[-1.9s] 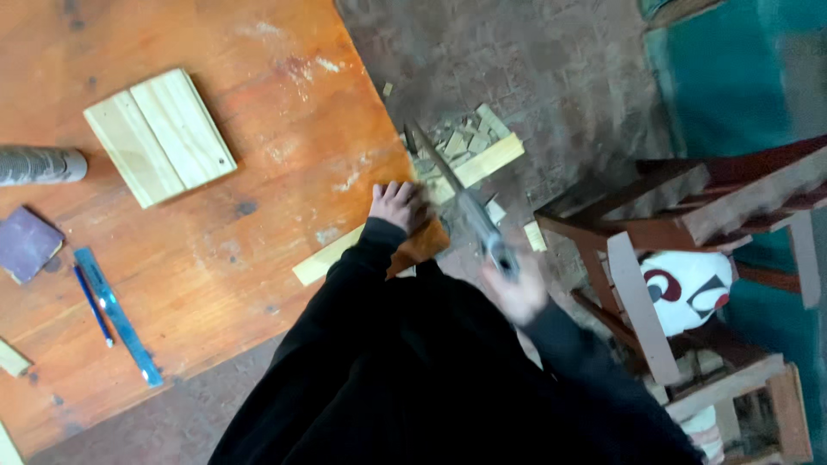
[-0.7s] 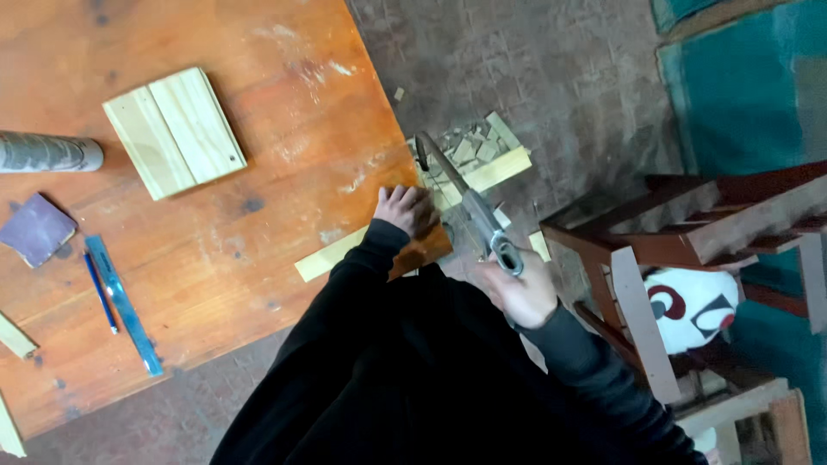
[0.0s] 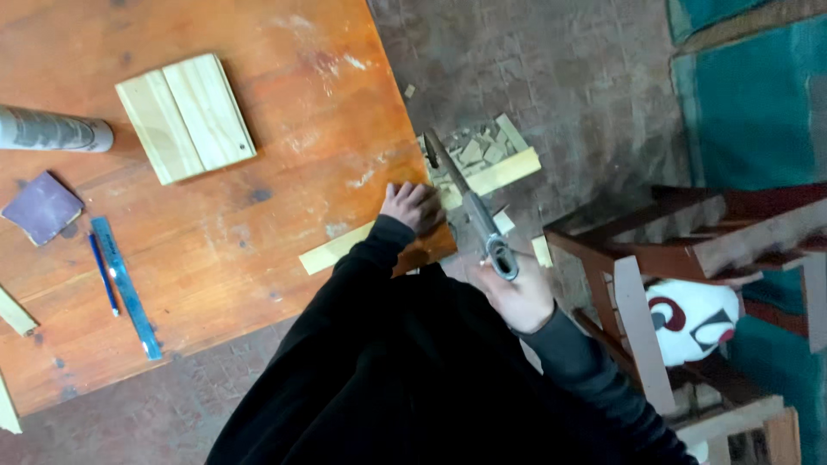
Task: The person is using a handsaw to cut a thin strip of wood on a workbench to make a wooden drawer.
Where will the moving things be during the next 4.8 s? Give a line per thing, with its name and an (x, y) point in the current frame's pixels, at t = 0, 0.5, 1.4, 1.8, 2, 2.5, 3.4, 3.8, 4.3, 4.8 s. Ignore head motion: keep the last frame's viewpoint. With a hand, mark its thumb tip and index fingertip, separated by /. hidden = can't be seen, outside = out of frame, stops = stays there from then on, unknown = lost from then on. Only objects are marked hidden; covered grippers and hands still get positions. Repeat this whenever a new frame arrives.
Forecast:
gray metal hacksaw: (472, 203) (453, 167) (446, 158) (471, 183) (452, 162) (476, 200) (478, 199) (446, 153) (475, 200) (457, 169)
right hand: (479, 261)/(491, 286) (452, 217)/(459, 227) (449, 209)/(458, 223) (467, 235)/(479, 252) (453, 215)/(468, 227) (477, 260)/(488, 289) (490, 258)/(493, 273) (450, 196)/(455, 206) (479, 250)/(485, 268) (456, 218)/(472, 233)

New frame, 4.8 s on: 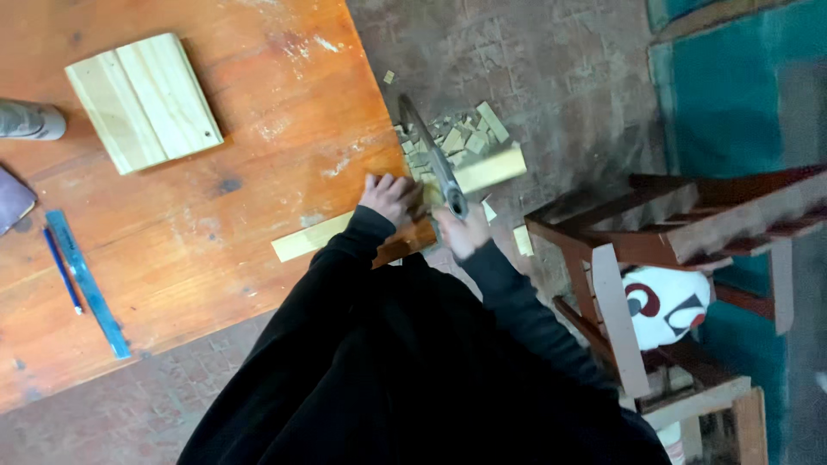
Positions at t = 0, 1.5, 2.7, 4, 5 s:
gray metal hacksaw: (437, 160) (458, 191) (444, 162) (454, 174) (435, 144)
left hand: (417, 207)/(416, 196) (423, 193)/(416, 184) (422, 197)/(411, 190) (422, 191)/(420, 178) (423, 194)/(412, 185)
right hand: (436, 211)/(453, 226) (463, 259)/(469, 273) (445, 217)/(454, 230) (466, 224)/(472, 235) (429, 188)/(445, 201)

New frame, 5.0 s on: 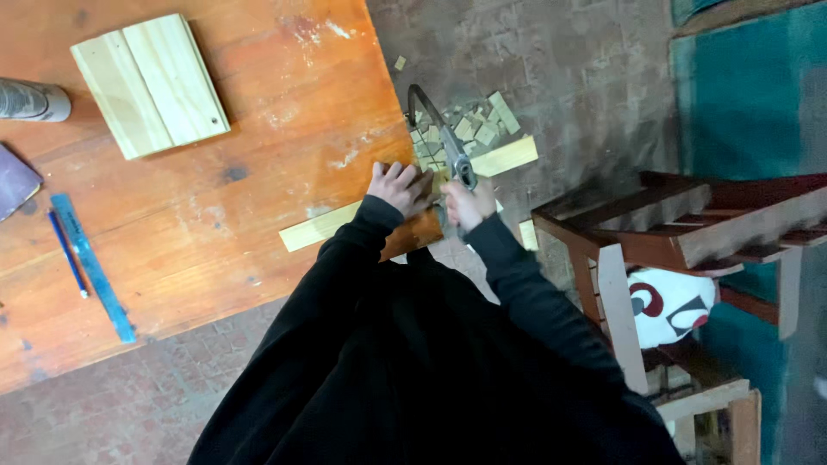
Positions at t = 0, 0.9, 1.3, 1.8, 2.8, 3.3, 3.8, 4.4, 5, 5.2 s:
gray metal hacksaw: (448, 139) (444, 150) (470, 196) (446, 144) (448, 153) (448, 158) (452, 172) (441, 149) (493, 147) (507, 179)
thin pale wood strip: (410, 195) (411, 196) (412, 193) (412, 197) (413, 204) (417, 214) (418, 214) (411, 212) (401, 216) (400, 210)
left hand: (434, 190)/(422, 180) (426, 198)/(427, 185) (435, 190)/(429, 180) (431, 195)/(432, 181) (439, 205)/(428, 195) (438, 214)/(426, 208) (433, 217)/(431, 206) (424, 217)/(417, 208) (420, 215)/(413, 196) (423, 212)/(414, 194)
right hand: (440, 184)/(456, 198) (443, 200)/(452, 206) (474, 268)/(483, 278) (443, 194)/(451, 203) (442, 208)/(460, 222) (429, 162)/(443, 182) (448, 230)/(453, 242) (420, 156)/(434, 170) (488, 216)/(495, 237) (497, 259)/(503, 275)

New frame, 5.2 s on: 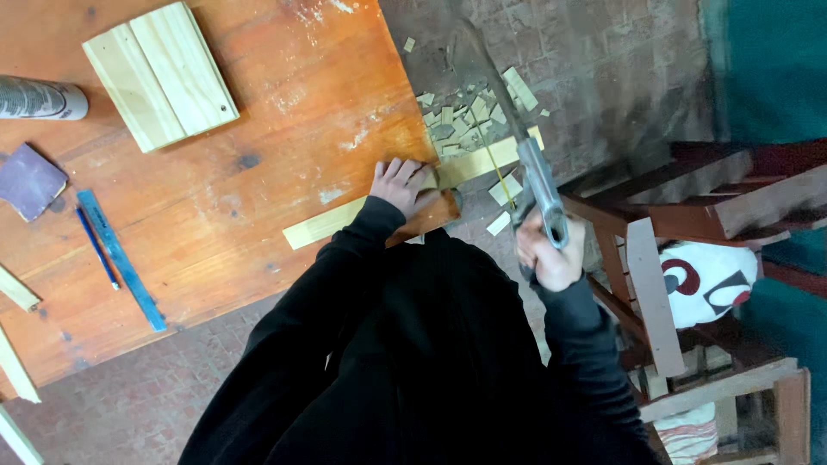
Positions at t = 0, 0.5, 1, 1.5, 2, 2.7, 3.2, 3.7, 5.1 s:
gray metal hacksaw: (523, 142) (486, 172) (482, 172) (477, 173) (477, 160) (474, 163) (460, 149) (456, 132) (455, 128)
left hand: (437, 189)/(427, 171) (440, 184)/(430, 161) (443, 180)/(432, 159) (440, 179)/(428, 162) (443, 177)/(432, 160) (443, 176)/(427, 165) (442, 180)/(429, 166) (432, 185)/(428, 166) (432, 167)/(430, 165)
right hand: (517, 229)/(524, 245) (495, 255)/(505, 274) (491, 254)/(500, 275) (485, 256)/(493, 276) (479, 227)/(488, 257) (477, 232)/(495, 254) (457, 206)/(464, 225) (455, 189)/(464, 200) (460, 187)/(465, 196)

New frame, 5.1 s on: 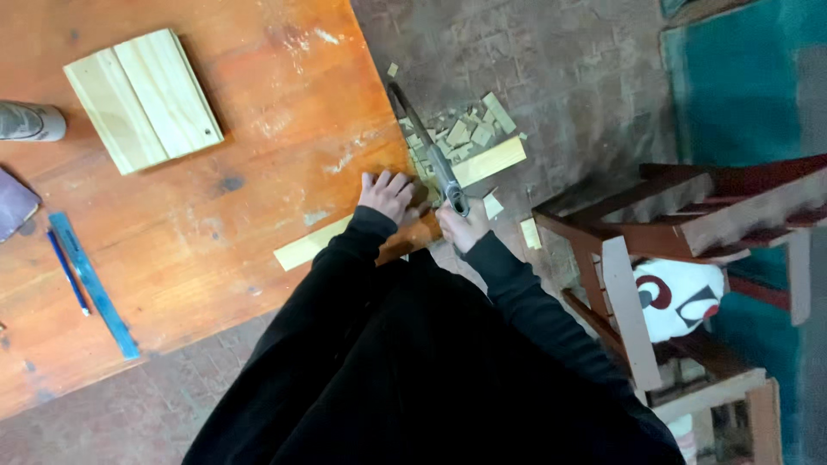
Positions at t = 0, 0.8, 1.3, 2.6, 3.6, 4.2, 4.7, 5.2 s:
gray metal hacksaw: (434, 155) (435, 156) (429, 147) (431, 158) (435, 158) (473, 195) (468, 206) (463, 194)
left hand: (411, 192)/(410, 190) (415, 187)/(411, 188) (413, 188)/(412, 179) (424, 207)/(413, 195) (417, 208)/(408, 203) (424, 201)/(413, 190) stops
right hand: (439, 211)/(444, 220) (436, 212)/(449, 218) (435, 183)/(448, 206) (430, 208)/(438, 217) (435, 214)/(445, 227) (477, 278)/(486, 297) (480, 290)/(486, 313) (467, 260)/(484, 289)

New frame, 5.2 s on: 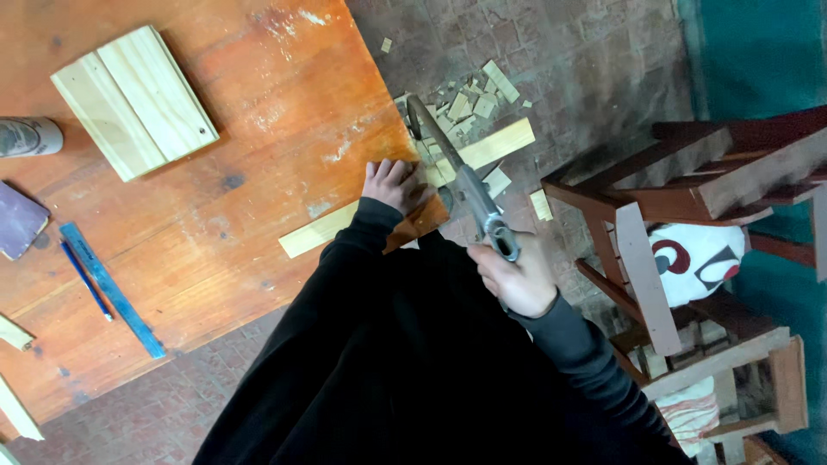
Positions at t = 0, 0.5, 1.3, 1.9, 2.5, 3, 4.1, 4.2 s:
right hand: (476, 246)/(495, 275) (455, 232)/(471, 257) (472, 230)/(479, 246) (468, 227)/(474, 244) (475, 237)/(476, 237) (471, 256)/(494, 271) (470, 247)/(486, 270) (463, 231)/(476, 250)

